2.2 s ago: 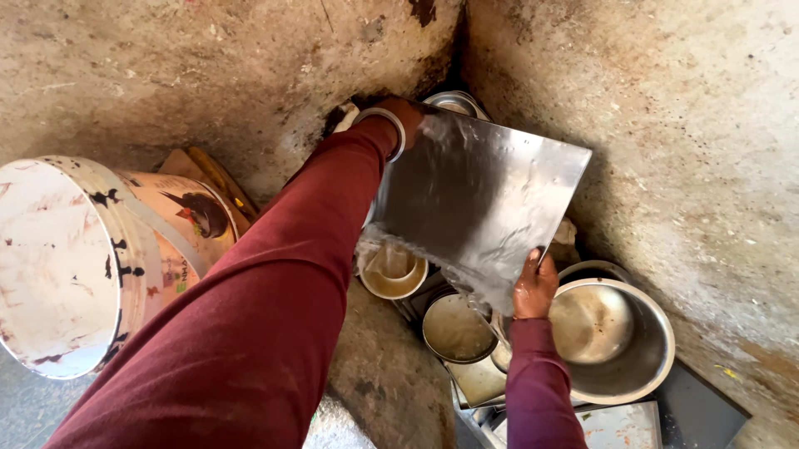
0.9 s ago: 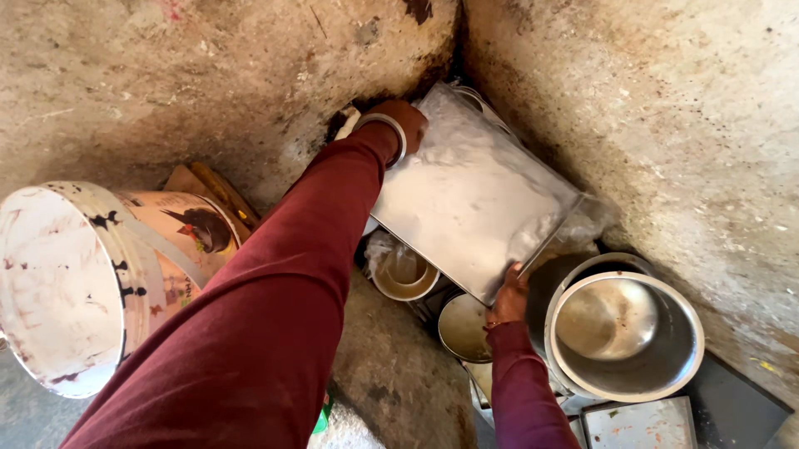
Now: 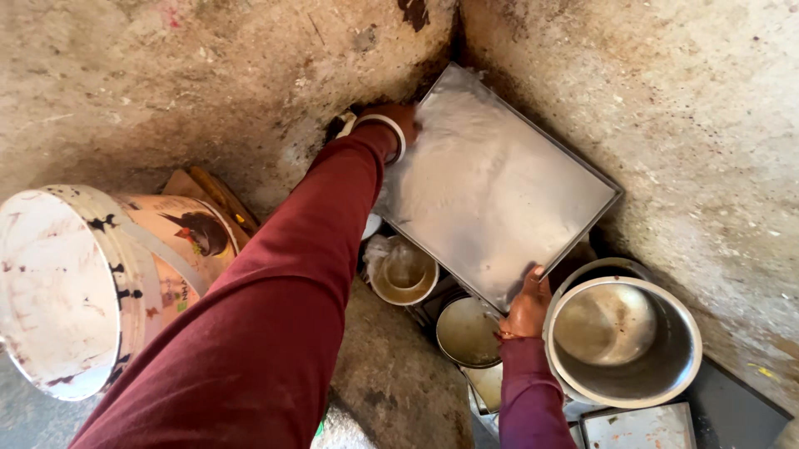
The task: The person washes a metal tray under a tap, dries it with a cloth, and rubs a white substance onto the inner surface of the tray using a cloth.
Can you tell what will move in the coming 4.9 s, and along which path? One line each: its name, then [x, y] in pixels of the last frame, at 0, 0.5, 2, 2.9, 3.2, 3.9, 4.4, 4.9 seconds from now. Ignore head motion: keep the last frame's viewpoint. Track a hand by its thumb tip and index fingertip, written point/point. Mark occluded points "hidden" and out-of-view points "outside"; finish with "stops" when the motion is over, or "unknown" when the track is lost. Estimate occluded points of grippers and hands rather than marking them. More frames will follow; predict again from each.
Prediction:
rectangular metal tray: [492, 187] [485, 137] [450, 205] [466, 216] [457, 208] [459, 197] [462, 191] [469, 176]
left hand: [426, 122]/[407, 123] [472, 84]/[459, 77] [395, 140]/[414, 133] [410, 138]/[391, 148] [407, 147]/[395, 141] [414, 134]/[423, 130] [420, 128]/[406, 113] [427, 125]/[411, 111]
right hand: [539, 268]/[526, 264] [521, 199]/[499, 189] [486, 267]/[478, 259] [509, 275]/[506, 262] [497, 269]/[491, 256] [499, 255]/[493, 241] [508, 250]/[496, 239] [554, 253]/[533, 231]

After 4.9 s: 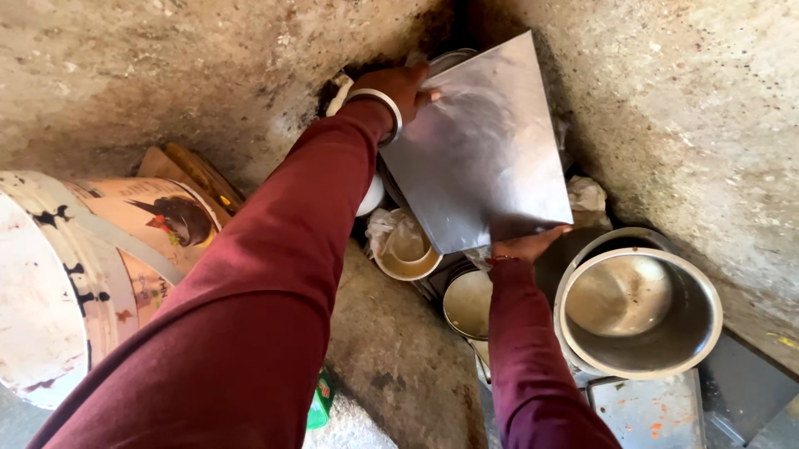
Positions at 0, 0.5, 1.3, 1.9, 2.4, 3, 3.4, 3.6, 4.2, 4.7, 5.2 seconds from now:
rectangular metal tray: [479, 147] [473, 162] [471, 167] [466, 181] [520, 199] outside outside outside [587, 324] [576, 277] [616, 364]
left hand: [436, 91]/[418, 75] [434, 103]/[421, 115] [447, 110]/[425, 127] [433, 92]/[428, 76] [453, 147]/[455, 79] outside outside outside/[320, 421] [359, 86]/[355, 85] [331, 86]/[314, 52] [435, 190]/[389, 135]
right hand: [567, 229]/[545, 205] [534, 226]/[512, 214] [538, 231]/[509, 214] [538, 237]/[514, 220] [567, 276]/[575, 251] outside outside outside [668, 382]/[688, 376] [643, 325]/[660, 328] [681, 408]/[703, 409]

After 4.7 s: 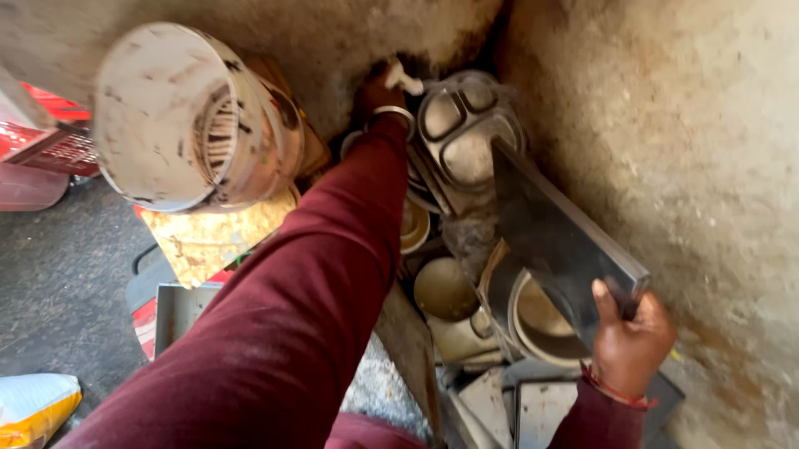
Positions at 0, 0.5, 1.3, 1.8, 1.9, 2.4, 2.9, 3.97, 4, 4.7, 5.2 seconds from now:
rectangular metal tray: [559, 243] [589, 257] outside outside outside outside outside outside outside outside hidden
left hand: [388, 85]/[384, 56] [467, 166]/[449, 115] outside outside outside outside outside outside outside outside outside
right hand: [599, 285]/[608, 290] [624, 317]/[636, 322] outside outside outside outside outside outside outside outside outside

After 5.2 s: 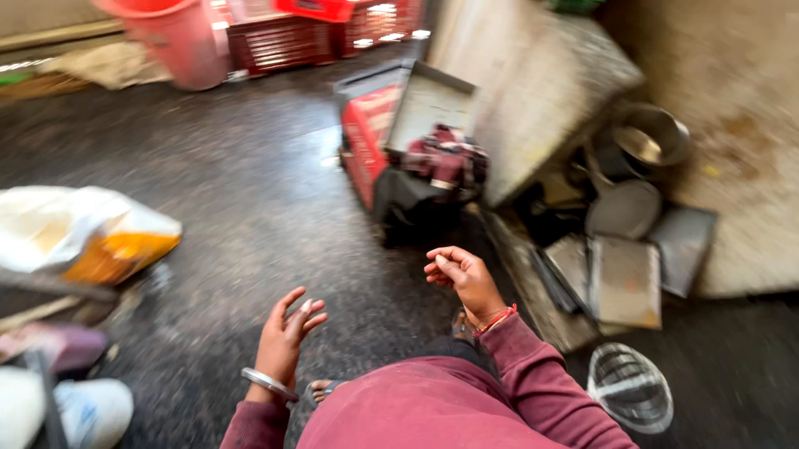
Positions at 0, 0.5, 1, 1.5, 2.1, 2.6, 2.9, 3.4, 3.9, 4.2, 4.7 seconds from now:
metal tray with orange food stains: [625, 282] [625, 282] [625, 282] [625, 282] [596, 316] [601, 315] [616, 313] [658, 310] [694, 217] [667, 124] [656, 82]
left hand: [304, 306]/[302, 289] [480, 248]/[474, 232] [585, 272]/[579, 263] [592, 299]/[588, 292] [572, 317]/[567, 309] [577, 322]/[571, 313] [580, 322]/[571, 313] [590, 302]/[588, 286] [556, 219]/[551, 205] [561, 144]/[558, 135] [615, 50]/[609, 50]
right hand: [440, 258]/[430, 257] [567, 279]/[554, 277] [664, 313]/[650, 308] [582, 353]/[576, 353] [579, 360]/[573, 362] [577, 363]/[574, 362] [590, 361]/[590, 355] [635, 353]/[637, 344] [694, 252]/[697, 246] [683, 143]/[684, 145] [679, 95]/[672, 101]

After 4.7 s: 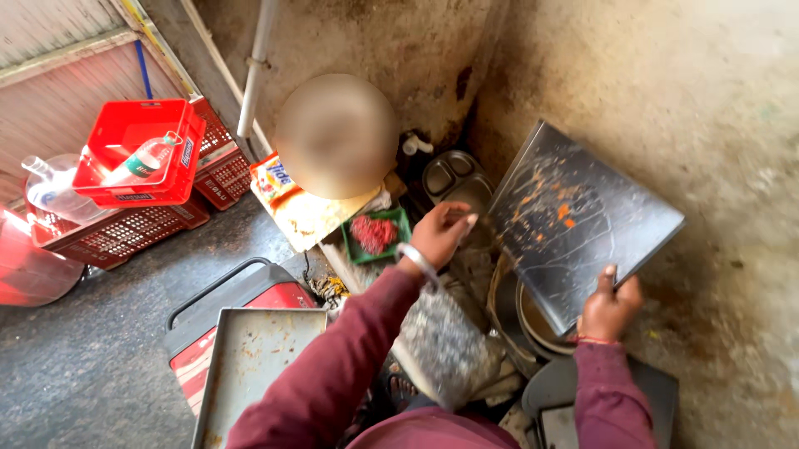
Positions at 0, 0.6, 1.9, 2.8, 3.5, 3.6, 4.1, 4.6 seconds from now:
metal tray with orange food stains: [577, 222] [513, 223] [505, 226] [507, 215] [507, 223] [503, 222] [518, 184] [487, 221]
left hand: [472, 217]/[469, 210] [418, 150]/[427, 152] [457, 174]/[462, 175] [469, 168]/[462, 174] [476, 169]/[465, 169] [481, 162]/[472, 165] [546, 185]/[544, 176] [472, 167]/[464, 168]
right hand: [612, 267]/[606, 272] [534, 255]/[549, 260] [549, 255]/[532, 261] [552, 244]/[540, 259] [547, 262]/[529, 261] [542, 264]/[522, 263] [557, 208]/[537, 207] [521, 244]/[502, 244]

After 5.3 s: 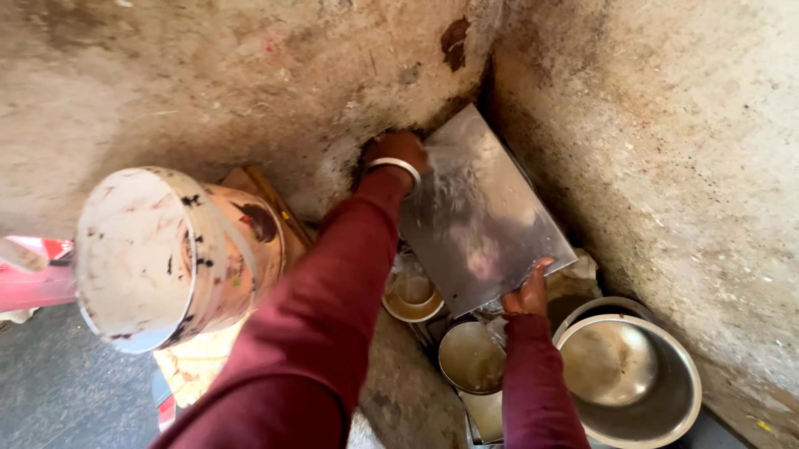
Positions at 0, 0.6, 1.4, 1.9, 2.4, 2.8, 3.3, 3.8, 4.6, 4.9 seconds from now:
metal tray with orange food stains: [483, 212] [494, 214] [547, 277] outside outside outside outside outside outside outside
red mesh scrubber: [294, 364] [294, 364] [294, 364] [294, 364] [294, 364] [294, 364] [294, 364] [310, 368] outside outside
left hand: [414, 152]/[404, 161] [387, 138]/[386, 151] [516, 388]/[511, 320] outside outside outside outside outside outside outside
right hand: [553, 260]/[523, 246] [573, 276]/[540, 256] [625, 367]/[621, 319] outside outside outside outside [321, 395]/[321, 375] outside outside

